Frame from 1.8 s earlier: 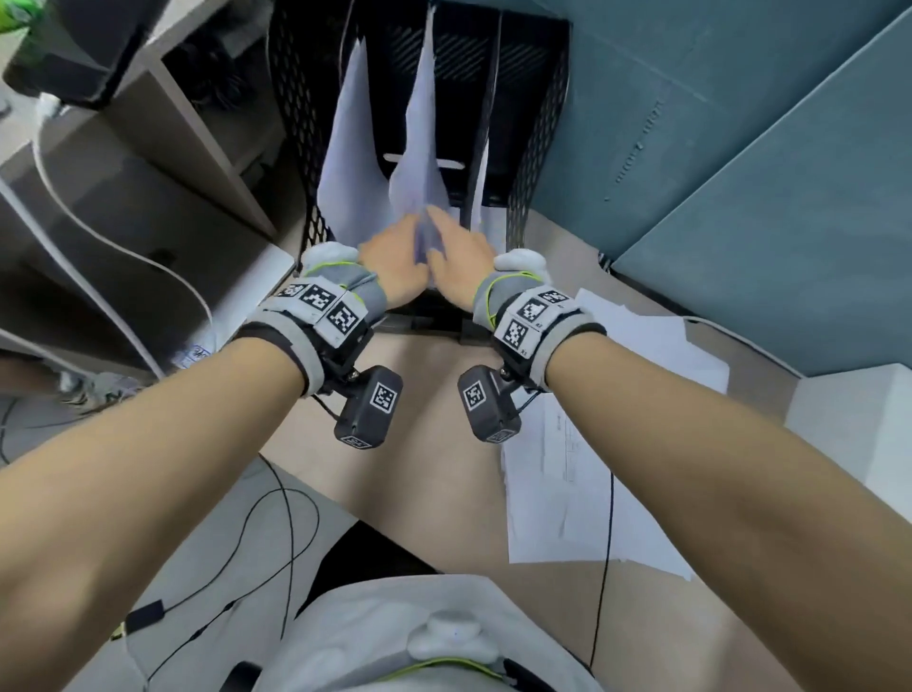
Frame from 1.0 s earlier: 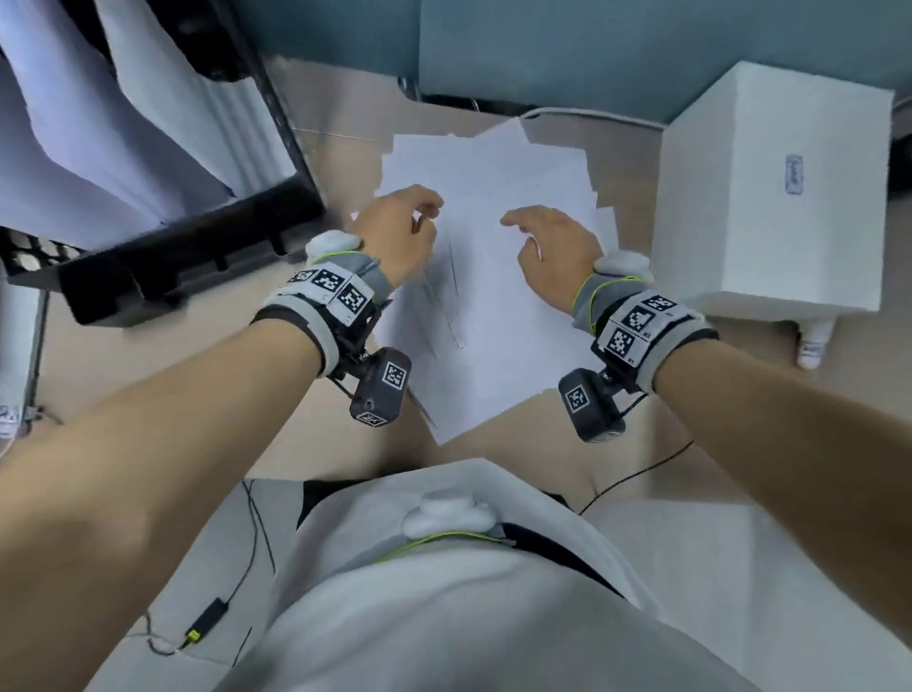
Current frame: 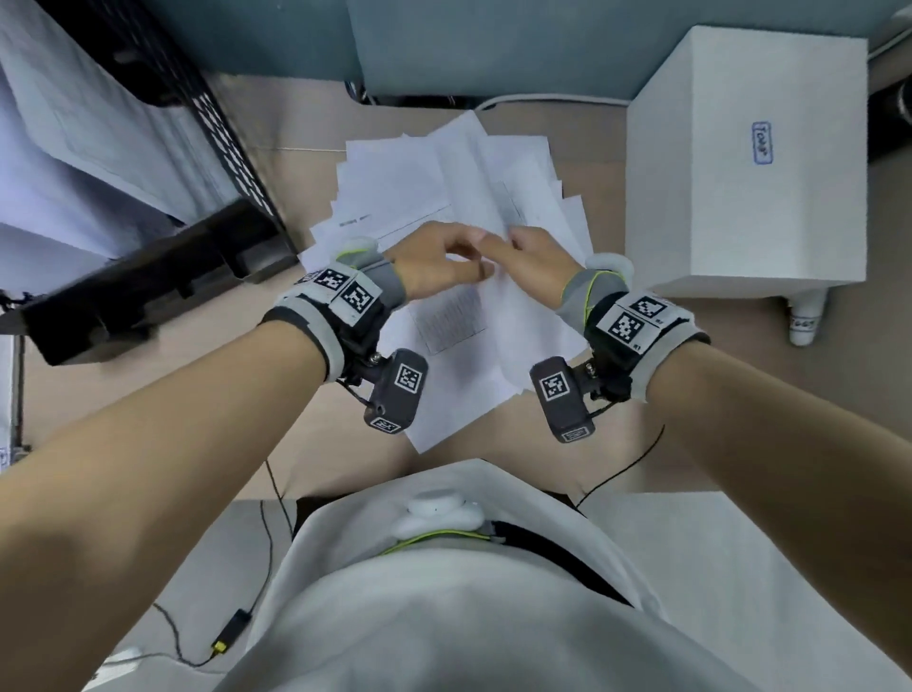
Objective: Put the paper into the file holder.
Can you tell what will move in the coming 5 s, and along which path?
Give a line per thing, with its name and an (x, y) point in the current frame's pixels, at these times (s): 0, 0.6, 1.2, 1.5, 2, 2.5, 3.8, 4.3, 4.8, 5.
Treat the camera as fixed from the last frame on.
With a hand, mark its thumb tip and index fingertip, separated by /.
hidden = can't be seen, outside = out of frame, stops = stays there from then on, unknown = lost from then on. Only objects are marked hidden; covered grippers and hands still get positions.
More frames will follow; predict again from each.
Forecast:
blank white paper sheet: (506, 243) (347, 249) (123, 287) outside outside outside stops
printed form sheet: hidden hidden hidden hidden hidden hidden (461, 257) (415, 259) (226, 102) (98, 24)
left hand: (487, 267)/(492, 260) (276, 260)/(290, 228) (22, 307)/(29, 312) outside outside (126, 273)/(148, 279) (414, 293)/(391, 315) (333, 223)/(352, 264) (168, 230)/(159, 237) (147, 190)/(110, 194)
right hand: (472, 231)/(479, 261) (362, 218)/(361, 224) (193, 264)/(230, 302) (5, 158)/(55, 214) outside (126, 248)/(119, 253) (506, 333)/(493, 291) (472, 274)/(485, 284) (325, 167)/(346, 209) (243, 138)/(258, 183)

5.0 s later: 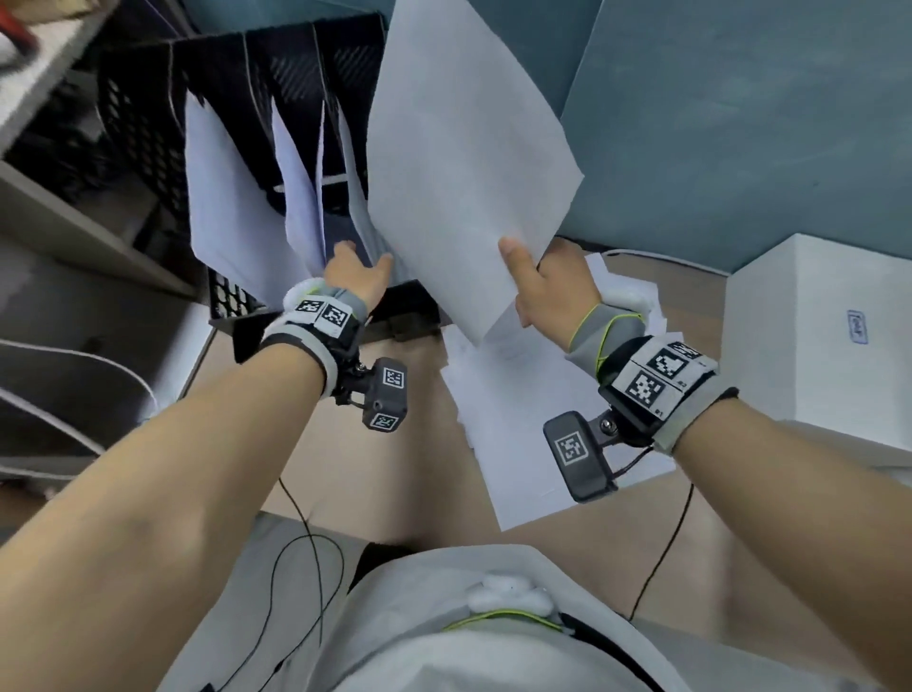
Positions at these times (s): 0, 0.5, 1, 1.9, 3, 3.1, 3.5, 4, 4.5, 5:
printed form sheet: (467, 164) (401, 98) (359, 164) (376, 199) stops
blank white paper sheets: hidden hidden hidden (564, 400) (607, 464) (607, 462) (595, 441) (607, 444) (628, 473) (630, 470)
printed text sheets: hidden hidden hidden hidden (569, 377) (569, 377) (569, 377) (569, 377) (570, 403) (572, 465)
left hand: (390, 253)/(353, 251) (345, 212)/(358, 240) (353, 218)/(361, 247) (488, 370)/(484, 353) (495, 373)/(493, 352) (492, 372)/(489, 348) (493, 381)/(483, 352) (489, 394)/(473, 355) (488, 381)/(489, 383) (496, 381)/(494, 358)
right hand: (507, 236)/(516, 263) (429, 177)/(422, 199) (414, 251)/(414, 262) (595, 404)/(582, 376) (622, 419)/(622, 389) (620, 416)/(622, 385) (629, 403)/(629, 388) (650, 407)/(651, 399) (668, 430)/(655, 432) (672, 435)/(669, 448)

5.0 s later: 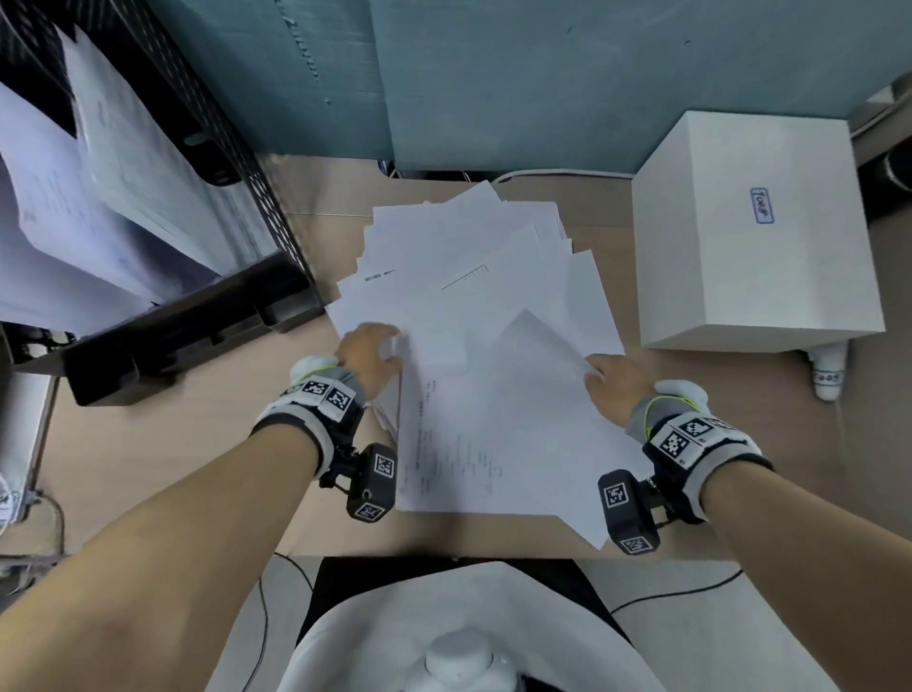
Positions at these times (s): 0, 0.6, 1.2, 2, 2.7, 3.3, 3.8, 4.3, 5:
blank white paper sheets: (556, 421) (555, 424) (538, 366) (525, 308) (522, 268) (362, 238) (67, 119) outside (44, 265)
left hand: (397, 358)/(393, 333) (401, 361)/(383, 365) (390, 237)/(398, 249) (463, 321)/(466, 306) (447, 268)/(451, 258) (264, 261)/(266, 269) (50, 306)/(43, 323) outside (47, 335)/(64, 357)
right hand: (594, 374)/(590, 390) (593, 377)/(588, 389) (607, 331)/(592, 330) (564, 298)/(557, 286) (601, 280)/(591, 287) (455, 251)/(466, 273) (168, 195)/(197, 232) outside (142, 308)/(123, 305)

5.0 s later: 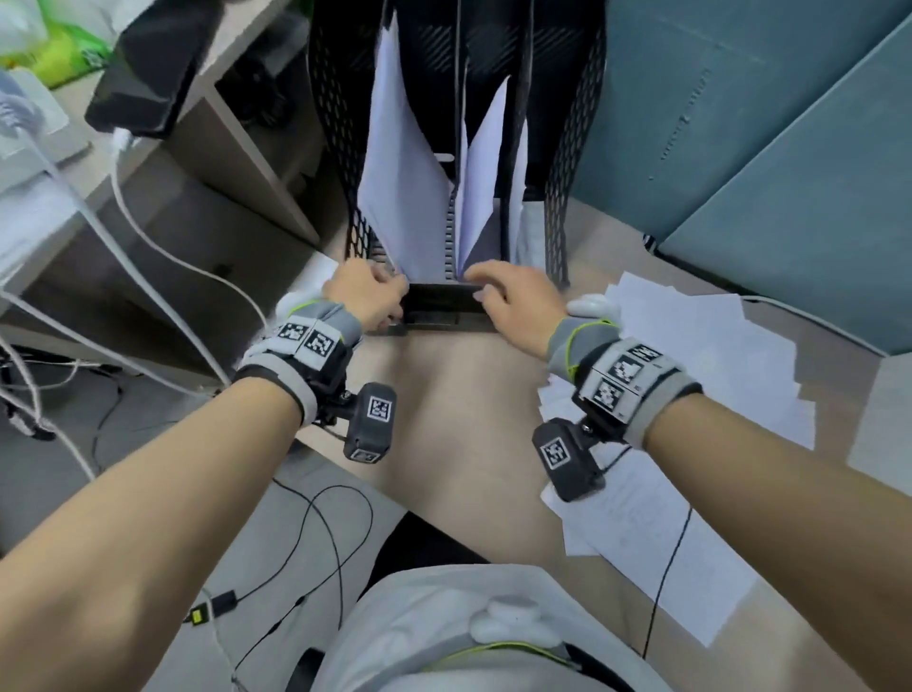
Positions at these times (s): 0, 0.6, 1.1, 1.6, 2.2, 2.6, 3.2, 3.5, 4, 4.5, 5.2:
printed text sheets: (663, 535) (663, 535) (661, 516) (690, 533) (686, 502) (709, 519) (701, 511) (727, 481) (729, 488) (716, 505) (706, 481)
printed table form sheets: (643, 405) (643, 405) (643, 405) (643, 405) (624, 410) (604, 445) (609, 492) (608, 512) (624, 534) stops
left hand: (407, 276)/(403, 295) (661, 386)/(664, 384) (597, 435)/(588, 416) (653, 466)/(634, 467) (576, 422)/(570, 414) (561, 403)/(568, 406) (600, 417)/(602, 414) (577, 426)/(572, 430) (573, 392)/(591, 388) (588, 397)/(591, 402) (563, 372)/(556, 347)
right hand: (487, 292)/(465, 280) (745, 420)/(710, 386) (737, 536)/(711, 502) (723, 491)/(721, 469) (737, 473)/(738, 459) (768, 484)/(765, 498) (767, 483)/(775, 503) (814, 479)/(815, 488) (809, 487)/(817, 478) (806, 483)/(790, 491) (782, 476)/(780, 486)

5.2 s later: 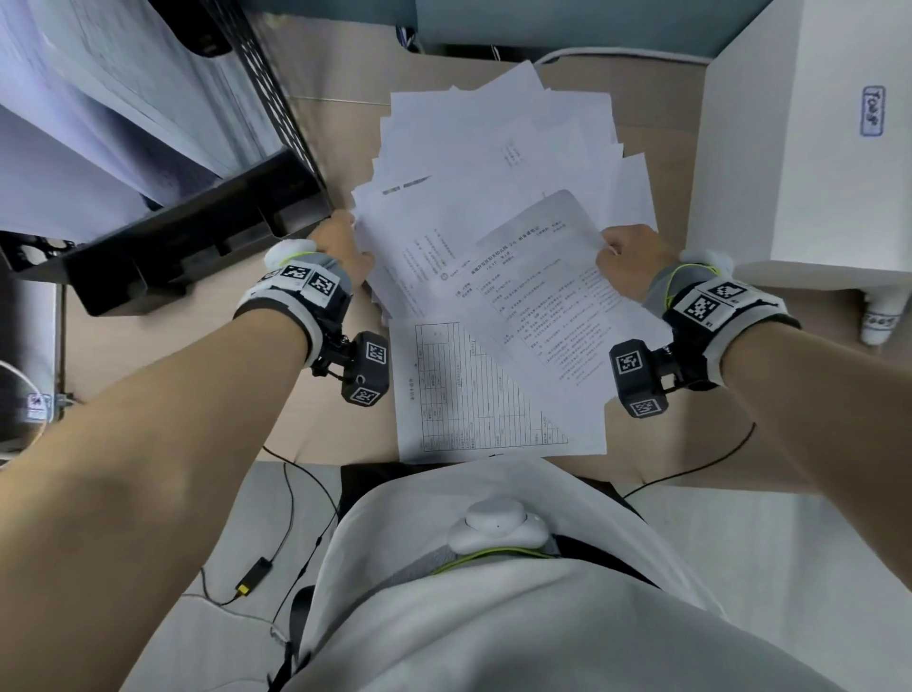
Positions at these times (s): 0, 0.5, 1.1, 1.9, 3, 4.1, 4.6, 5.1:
printed text sheets: (549, 297) (543, 283) (545, 134) (562, 107) (302, 128) outside (55, 106) (55, 106)
left hand: (365, 252)/(349, 226) (352, 203)/(361, 202) (444, 111)/(449, 82) (492, 130)/(498, 113) (297, 266)/(300, 201) (38, 170)/outside (78, 223)/(88, 191) (343, 256)/(370, 250)
right hand: (612, 257)/(613, 269) (592, 237)/(586, 242) (647, 97)/(626, 86) (648, 160)/(638, 180) (270, 174)/(295, 185) outside (181, 208)/(177, 218) (471, 252)/(450, 258)

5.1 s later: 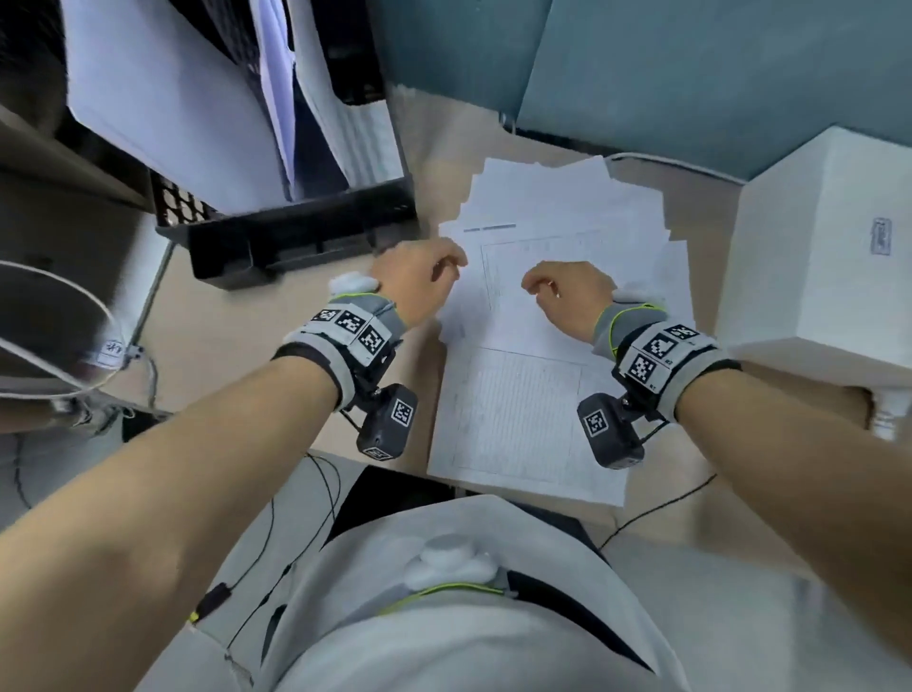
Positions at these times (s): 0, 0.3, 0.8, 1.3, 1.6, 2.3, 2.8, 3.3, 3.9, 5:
printed table form sheets: (527, 424) (527, 424) (537, 421) (553, 389) (590, 370) (596, 376) (573, 273) (600, 155) (637, 129) (583, 181)
left hand: (444, 264)/(465, 265) (436, 337)/(442, 328) (472, 365)/(467, 354) (489, 311)/(492, 318) (458, 262)/(460, 238) (479, 219)/(475, 222) (507, 142)/(497, 160) (536, 69)/(538, 92) (553, 132)/(556, 119) (531, 163)/(522, 167)
right hand: (546, 285)/(524, 287) (595, 369)/(580, 369) (597, 376)/(587, 375) (566, 337)/(569, 323) (597, 313)/(598, 292) (603, 319)/(599, 307) (621, 250)/(617, 254) (705, 148)/(698, 161) (700, 184)/(705, 171) (670, 204)/(650, 205)

